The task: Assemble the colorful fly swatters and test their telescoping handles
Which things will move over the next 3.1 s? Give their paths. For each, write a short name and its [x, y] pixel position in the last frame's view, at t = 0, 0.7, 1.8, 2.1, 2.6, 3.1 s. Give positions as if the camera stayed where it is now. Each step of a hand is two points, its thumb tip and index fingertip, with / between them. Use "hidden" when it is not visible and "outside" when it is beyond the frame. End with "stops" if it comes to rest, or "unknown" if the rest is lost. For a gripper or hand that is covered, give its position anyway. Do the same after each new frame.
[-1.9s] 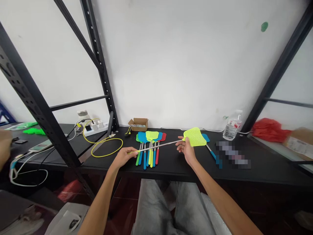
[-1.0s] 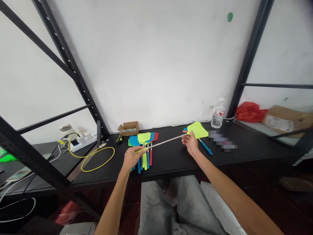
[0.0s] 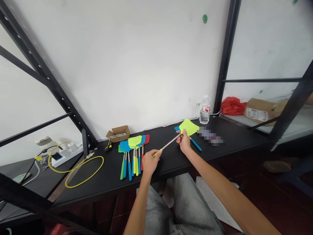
yellow-green fly swatter: [188, 129] [186, 129] [175, 134] [175, 134] [170, 129] [169, 127]
right hand: [185, 128]/[178, 132] [185, 128]/[178, 133] [173, 134]/[167, 138] [171, 135]/[165, 141] [158, 146]/[156, 147] [164, 141]/[161, 141]

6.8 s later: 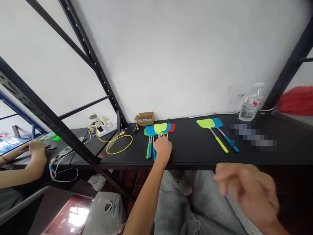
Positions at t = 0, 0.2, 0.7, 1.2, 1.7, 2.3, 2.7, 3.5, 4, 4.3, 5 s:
red fly swatter: [172, 128] [172, 128] [187, 123] [197, 121] [199, 122] [199, 119] [202, 119] [205, 105] [206, 103] [207, 104] [208, 105]
left hand: [169, 141]/[165, 141] [168, 142]/[167, 143] [181, 141]/[178, 143] [187, 139]/[185, 138] [189, 137]/[185, 139] [187, 138]/[183, 141] [179, 145]/[175, 150] [187, 136]/[185, 136] [190, 133]/[191, 137] [190, 134]/[190, 140] [187, 138]/[186, 143]

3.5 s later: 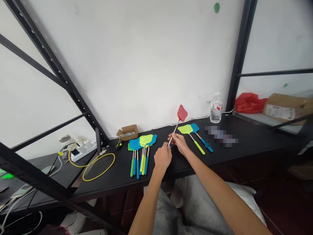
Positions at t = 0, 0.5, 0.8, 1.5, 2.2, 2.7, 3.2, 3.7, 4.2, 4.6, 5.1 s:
red fly swatter: [181, 115] [181, 113] [182, 114] [183, 115] [190, 117] [194, 120] [195, 122] [196, 123] [196, 125] [192, 129] [204, 124]
left hand: [169, 146]/[168, 146] [172, 143]/[173, 146] [171, 144]/[173, 149] [169, 148]/[169, 153] [164, 156]/[162, 160] [154, 159]/[151, 161] [143, 161]/[141, 163] [133, 163]/[132, 166] [122, 168]/[122, 167] [116, 175]/[115, 173] [121, 170]/[120, 168]
right hand: [173, 132]/[170, 136] [172, 134]/[170, 139] [172, 134]/[170, 139] [173, 133]/[170, 138] [177, 131]/[174, 135] [178, 130]/[175, 135] [179, 130]/[175, 135] [179, 130]/[176, 135] [180, 130]/[177, 134] [182, 129]/[179, 131] [200, 122]/[194, 123]

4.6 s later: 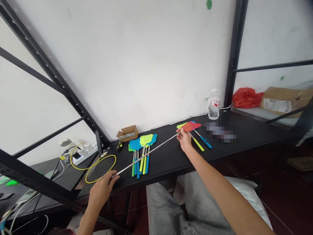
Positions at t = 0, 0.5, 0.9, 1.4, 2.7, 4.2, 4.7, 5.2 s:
red fly swatter: [191, 127] [202, 121] [284, 120] outside [197, 117] [188, 128] [184, 126] [182, 108]
left hand: [117, 176]/[117, 174] [123, 170]/[121, 169] [163, 152]/[161, 151] [168, 152]/[168, 157] [157, 148]/[158, 162] [156, 148]/[157, 161] [158, 148]/[159, 160] [163, 151]/[168, 157]
right hand: [181, 128]/[178, 130] [198, 120]/[192, 121] [278, 118]/[267, 118] outside/[304, 131] [191, 121]/[181, 123] [177, 136]/[168, 137] [167, 142]/[163, 143] [175, 133]/[174, 132]

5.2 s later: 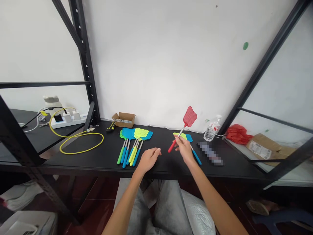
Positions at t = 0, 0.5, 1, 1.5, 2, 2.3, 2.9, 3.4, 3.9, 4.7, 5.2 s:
red fly swatter: [189, 118] [177, 135] [176, 137] [175, 137] [178, 137] stops
blue fly swatter: [149, 135] [149, 135] [149, 135] [149, 135] [149, 135] [149, 135] [149, 135] [150, 135] [168, 133] stops
left hand: [160, 149]/[160, 157] [160, 151]/[160, 158] [160, 152]/[161, 158] [160, 152]/[161, 158] [161, 152]/[161, 158] [161, 152]/[160, 158] [143, 149]/[138, 149] [141, 149]/[138, 151] [159, 152]/[160, 151] [165, 150]/[162, 160] [165, 153]/[162, 164]
right hand: [176, 138]/[174, 136] [182, 148]/[182, 150] [182, 150]/[182, 153] [182, 149]/[183, 151] [183, 154]/[185, 154] [179, 165]/[177, 162] [176, 177]/[172, 169] [177, 174]/[172, 168] [170, 142]/[166, 143] [165, 140]/[163, 142] [167, 139]/[167, 142]

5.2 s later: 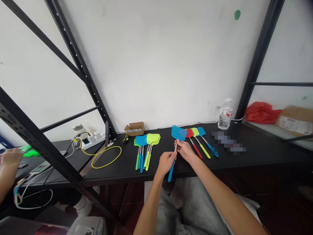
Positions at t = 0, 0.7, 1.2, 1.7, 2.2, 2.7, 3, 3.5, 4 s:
blue fly swatter: [179, 134] [183, 133] [177, 118] [181, 120] [184, 121] [196, 118] [204, 103] [228, 116] [247, 118]
left hand: [176, 152]/[176, 163] [171, 169]/[164, 180] [175, 147]/[175, 154] [174, 152]/[174, 160] [170, 166]/[169, 176] [165, 158]/[163, 163] [176, 146]/[175, 146] [181, 144]/[178, 146] [172, 149]/[169, 150]
right hand: [176, 138]/[177, 141] [180, 135]/[179, 138] [173, 141]/[170, 146] [175, 140]/[172, 145] [177, 139]/[173, 144] [180, 136]/[176, 138] [178, 137]/[174, 139] [186, 136]/[183, 139] [200, 133]/[198, 136]

